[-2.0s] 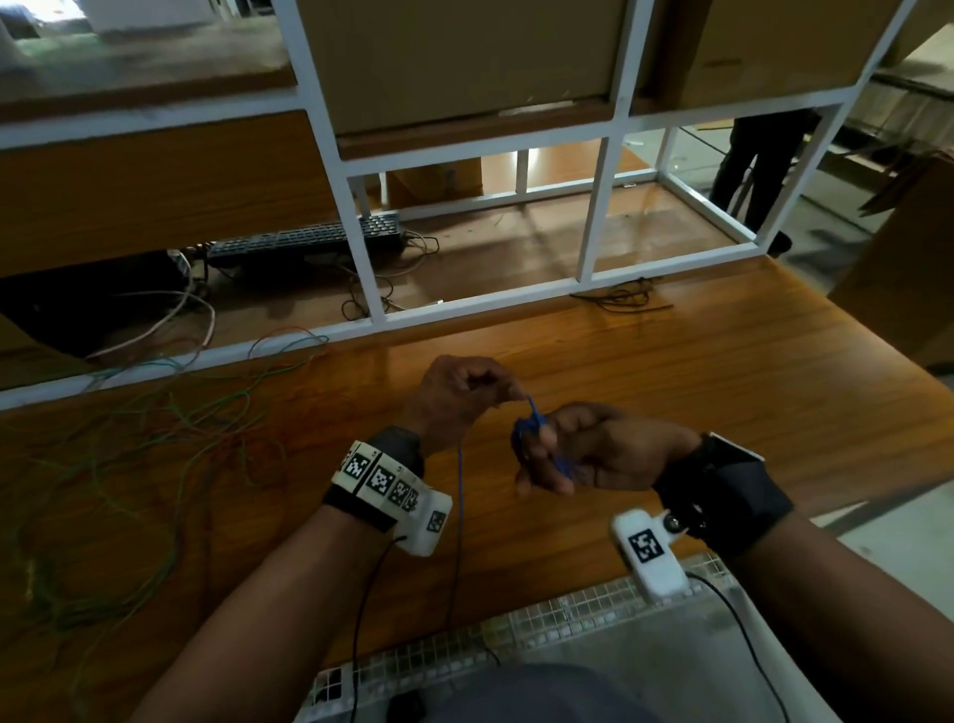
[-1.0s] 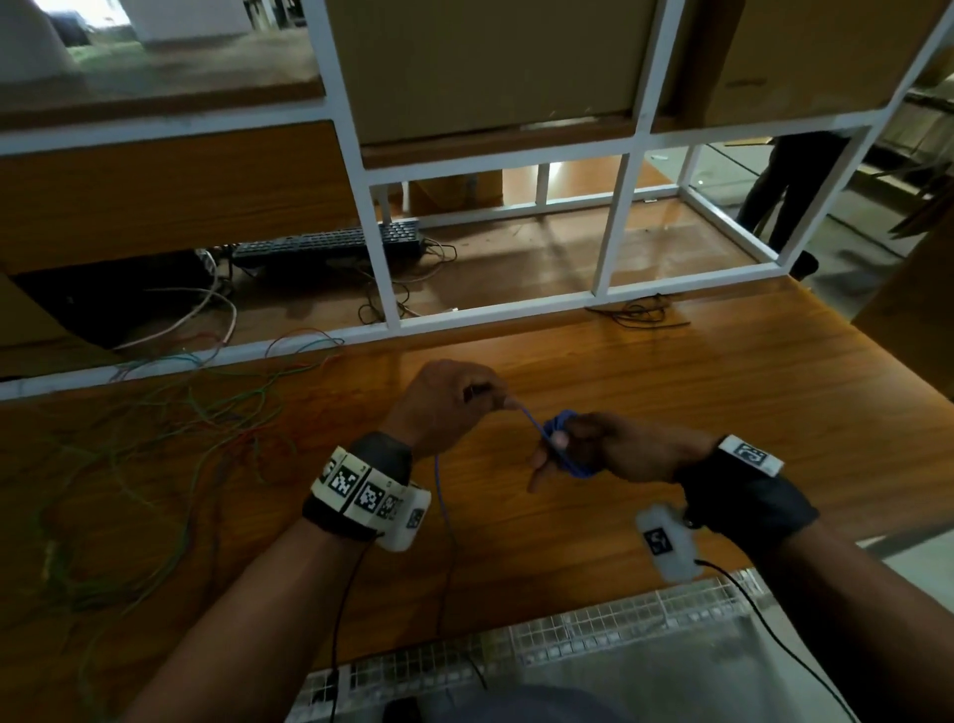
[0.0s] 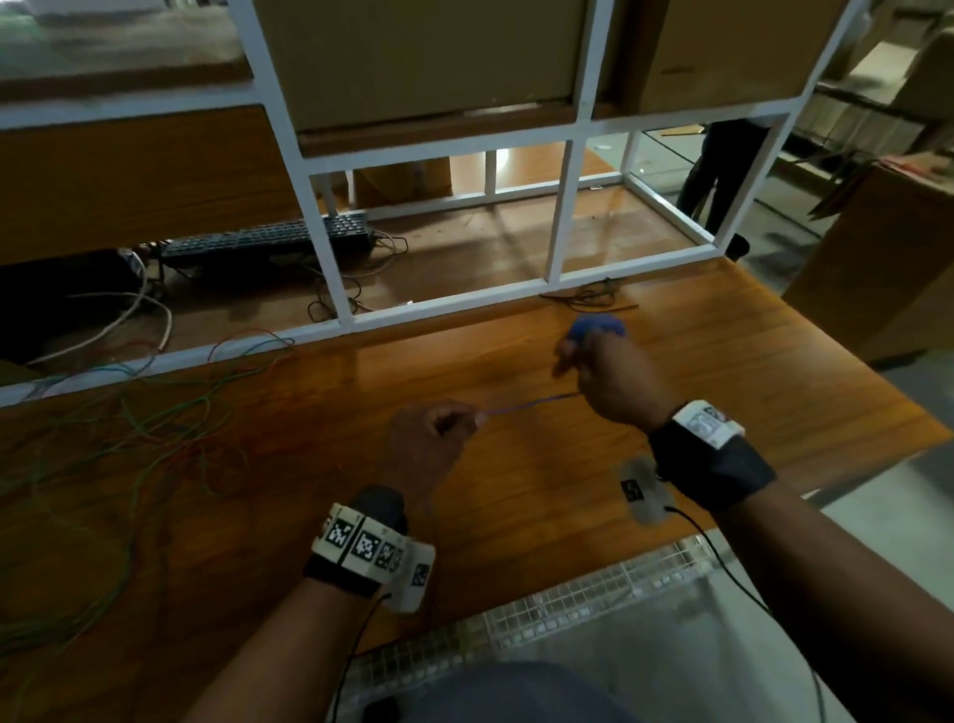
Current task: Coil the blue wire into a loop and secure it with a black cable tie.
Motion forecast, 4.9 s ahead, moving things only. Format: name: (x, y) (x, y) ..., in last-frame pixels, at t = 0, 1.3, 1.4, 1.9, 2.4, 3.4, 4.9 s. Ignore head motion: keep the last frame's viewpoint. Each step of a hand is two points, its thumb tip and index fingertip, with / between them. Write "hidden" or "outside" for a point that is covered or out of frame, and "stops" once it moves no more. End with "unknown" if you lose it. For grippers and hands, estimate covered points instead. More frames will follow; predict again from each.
blue wire: (596, 328) (527, 458) (519, 463) (557, 343) (498, 491) (532, 418) (581, 355)
left hand: (480, 412)/(481, 416) (480, 410)/(482, 409) (486, 409)/(486, 408) (517, 434)/(530, 447) (491, 461)/(492, 449) (509, 386)/(513, 416) (576, 329)/(586, 323)
right hand: (575, 353)/(559, 370) (514, 431)/(519, 479) (504, 468)/(517, 506) (524, 348)/(516, 378) (497, 509)/(524, 530) (539, 367)/(541, 424) (582, 338)/(571, 329)

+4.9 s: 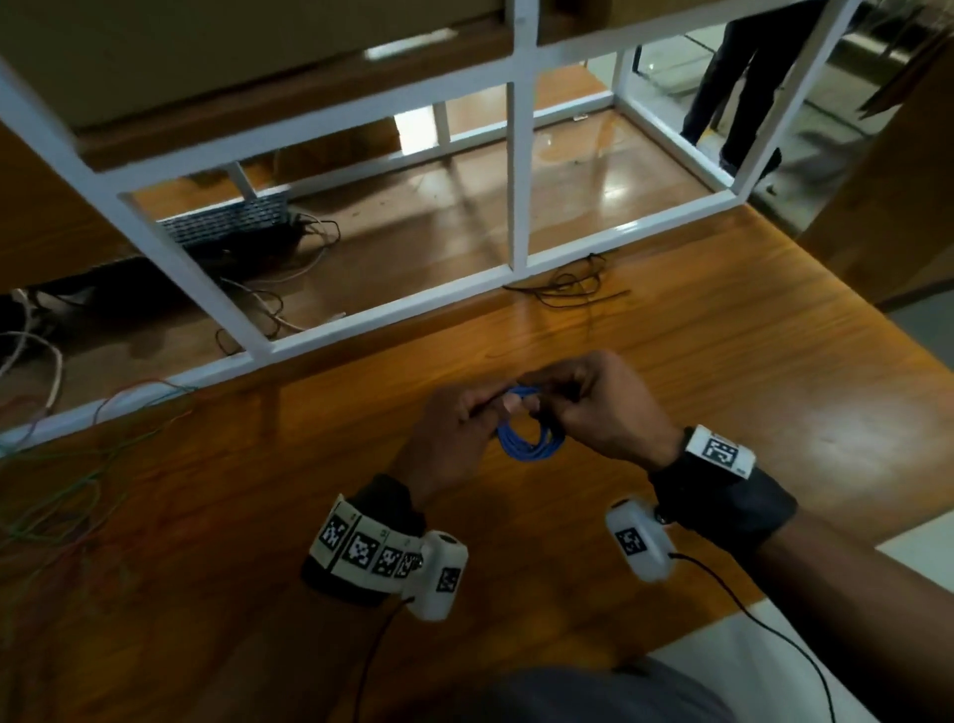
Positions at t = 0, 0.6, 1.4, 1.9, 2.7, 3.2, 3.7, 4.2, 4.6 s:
blue wire: (529, 426) (505, 362) (487, 354) (481, 359) (469, 392) (464, 416) (485, 420) (466, 416) (451, 421)
black cable tie: hidden hidden hidden hidden (547, 348) (497, 435) (478, 444) (480, 449) (472, 454)
left hand: (517, 395)/(534, 380) (483, 342)/(493, 338) (463, 333)/(472, 335) (458, 336)/(471, 342) (452, 373)/(453, 377) (446, 399)/(434, 389) (470, 421)/(457, 402) (441, 407)/(428, 392) (426, 413)/(414, 399)
right hand: (531, 396)/(515, 384) (589, 288)/(592, 293) (568, 270)/(571, 280) (569, 282)/(559, 286) (554, 358)/(551, 362) (505, 436)/(501, 447) (487, 433)/(481, 449) (539, 410)/(523, 434) (513, 496)/(516, 472)

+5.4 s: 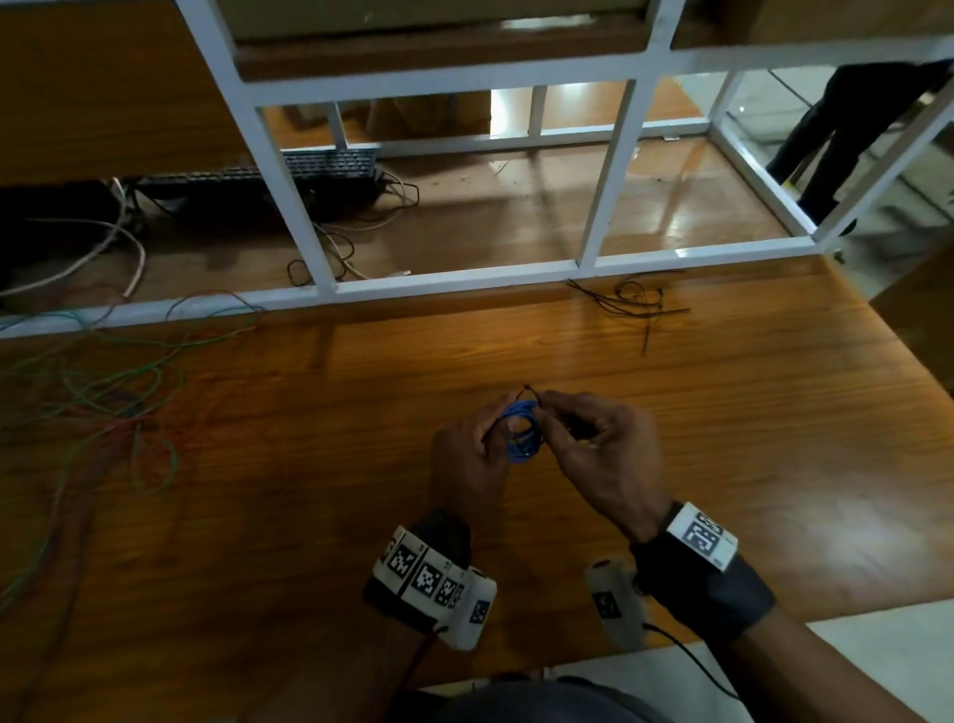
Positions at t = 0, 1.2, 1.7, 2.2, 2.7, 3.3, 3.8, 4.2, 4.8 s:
blue wire: (520, 429) (520, 426) (524, 427) (524, 424) (523, 421) (525, 421) (524, 423) (525, 427) (536, 443)
black cable tie: (532, 397) (530, 396) (540, 395) (538, 395) (532, 402) (535, 393) (533, 402) (531, 417) (558, 425)
left hand: (513, 413)/(511, 390) (511, 410)/(513, 388) (514, 409)/(513, 389) (515, 409)/(512, 388) (515, 404)/(513, 382) (516, 405)/(513, 383) (515, 408)/(517, 385) (515, 416)/(519, 385) (525, 428)/(536, 404)

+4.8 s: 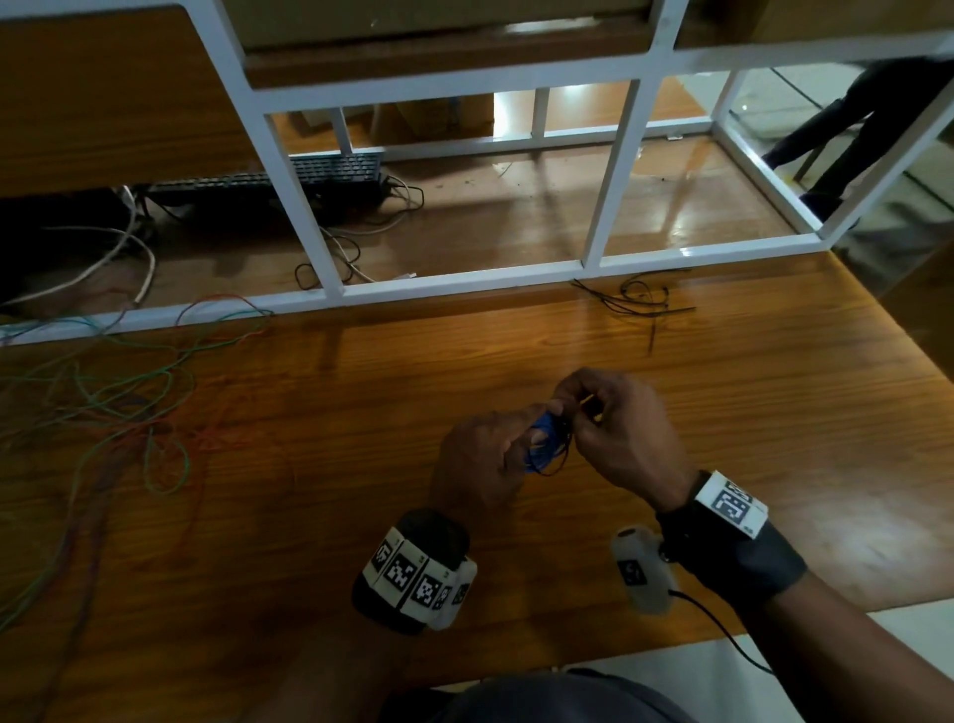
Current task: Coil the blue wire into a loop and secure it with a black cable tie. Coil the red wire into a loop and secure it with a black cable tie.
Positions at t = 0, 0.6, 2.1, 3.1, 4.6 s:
blue wire: (544, 443) (557, 439) (575, 402) (898, 327) hidden
black cable tie: (566, 425) (576, 396) (621, 367) (919, 256) hidden
left hand: (534, 428)/(544, 404) (550, 415)/(566, 371) (552, 402)/(552, 381) (640, 375)/(626, 371) (337, 469)/(344, 468)
right hand: (563, 402)/(559, 406) (583, 370)/(587, 376) (656, 310)/(645, 322) (804, 368)/(805, 378) (450, 432)/(459, 445)

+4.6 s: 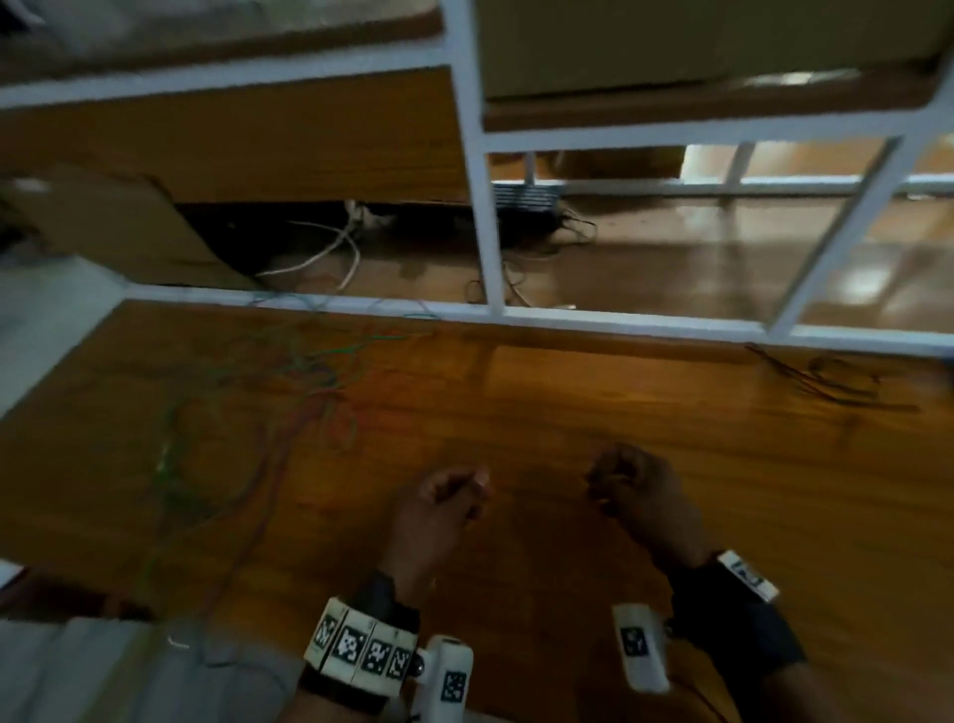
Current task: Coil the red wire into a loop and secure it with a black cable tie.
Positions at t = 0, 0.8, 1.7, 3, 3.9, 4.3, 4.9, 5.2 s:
purple wire: (280, 462) (280, 462) (395, 431) (440, 458) (406, 428) (395, 382) (384, 457) (356, 444)
tangled green wires: (246, 395) (246, 395) (246, 395) (246, 395) (246, 395) (218, 392) (235, 399) (229, 400)
left hand: (483, 477)/(489, 478) (103, 537)/(114, 527) (309, 413)/(333, 390) (344, 441)/(360, 428) (358, 420)/(379, 416) (289, 373)/(303, 382) (301, 435)/(322, 431) (292, 440)/(309, 434)
right hand: (592, 473)/(601, 489) (215, 584)/(225, 578) (313, 418)/(311, 406) (470, 480)/(453, 488) (389, 438)/(366, 439) (405, 389)/(373, 376) (365, 441)/(383, 409) (304, 446)/(318, 460)

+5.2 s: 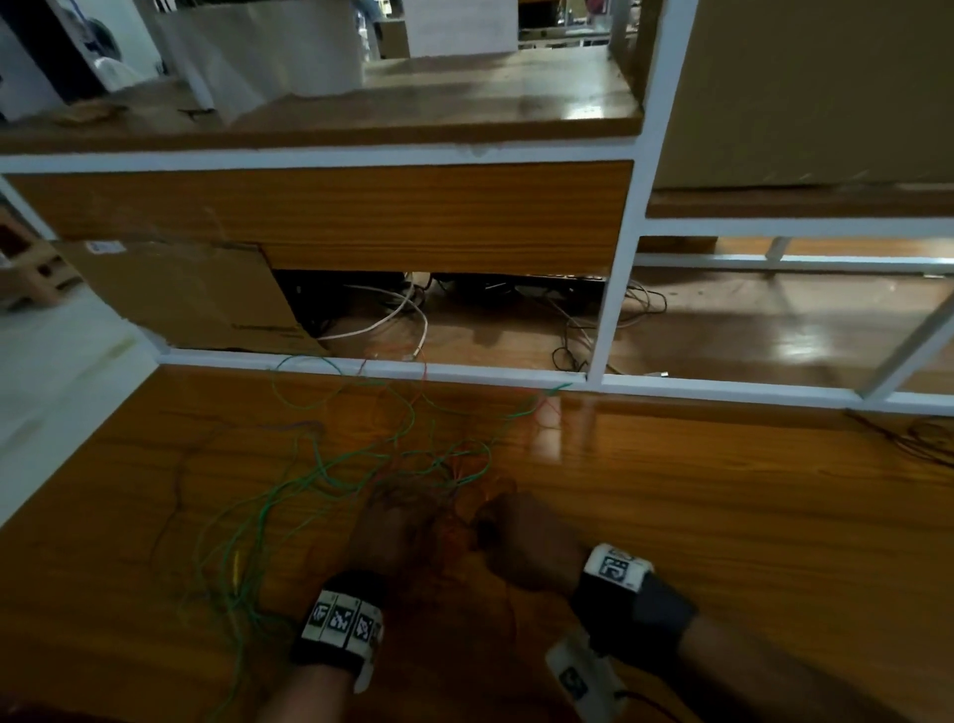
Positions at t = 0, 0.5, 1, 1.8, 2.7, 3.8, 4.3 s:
purple wire: (468, 526) (468, 469) (458, 502) (484, 499) (463, 515) (440, 479) (485, 494)
red wire: (455, 514) (455, 514) (455, 514) (434, 480) (426, 488) (422, 491) (405, 498)
tangled green wires: (316, 480) (287, 452) (288, 450) (296, 445) (296, 445) (296, 445) (320, 441)
left hand: (430, 529)/(437, 520) (395, 450)/(400, 442) (404, 443)/(405, 431) (427, 453)/(429, 453) (433, 478)/(427, 428) (411, 479)/(421, 475) (381, 489)/(399, 473)
right hand: (480, 540)/(488, 554) (538, 512)/(514, 519) (451, 486)/(486, 506) (458, 472)/(457, 471) (448, 486)/(437, 496) (479, 488)/(469, 485) (586, 518)/(571, 508)

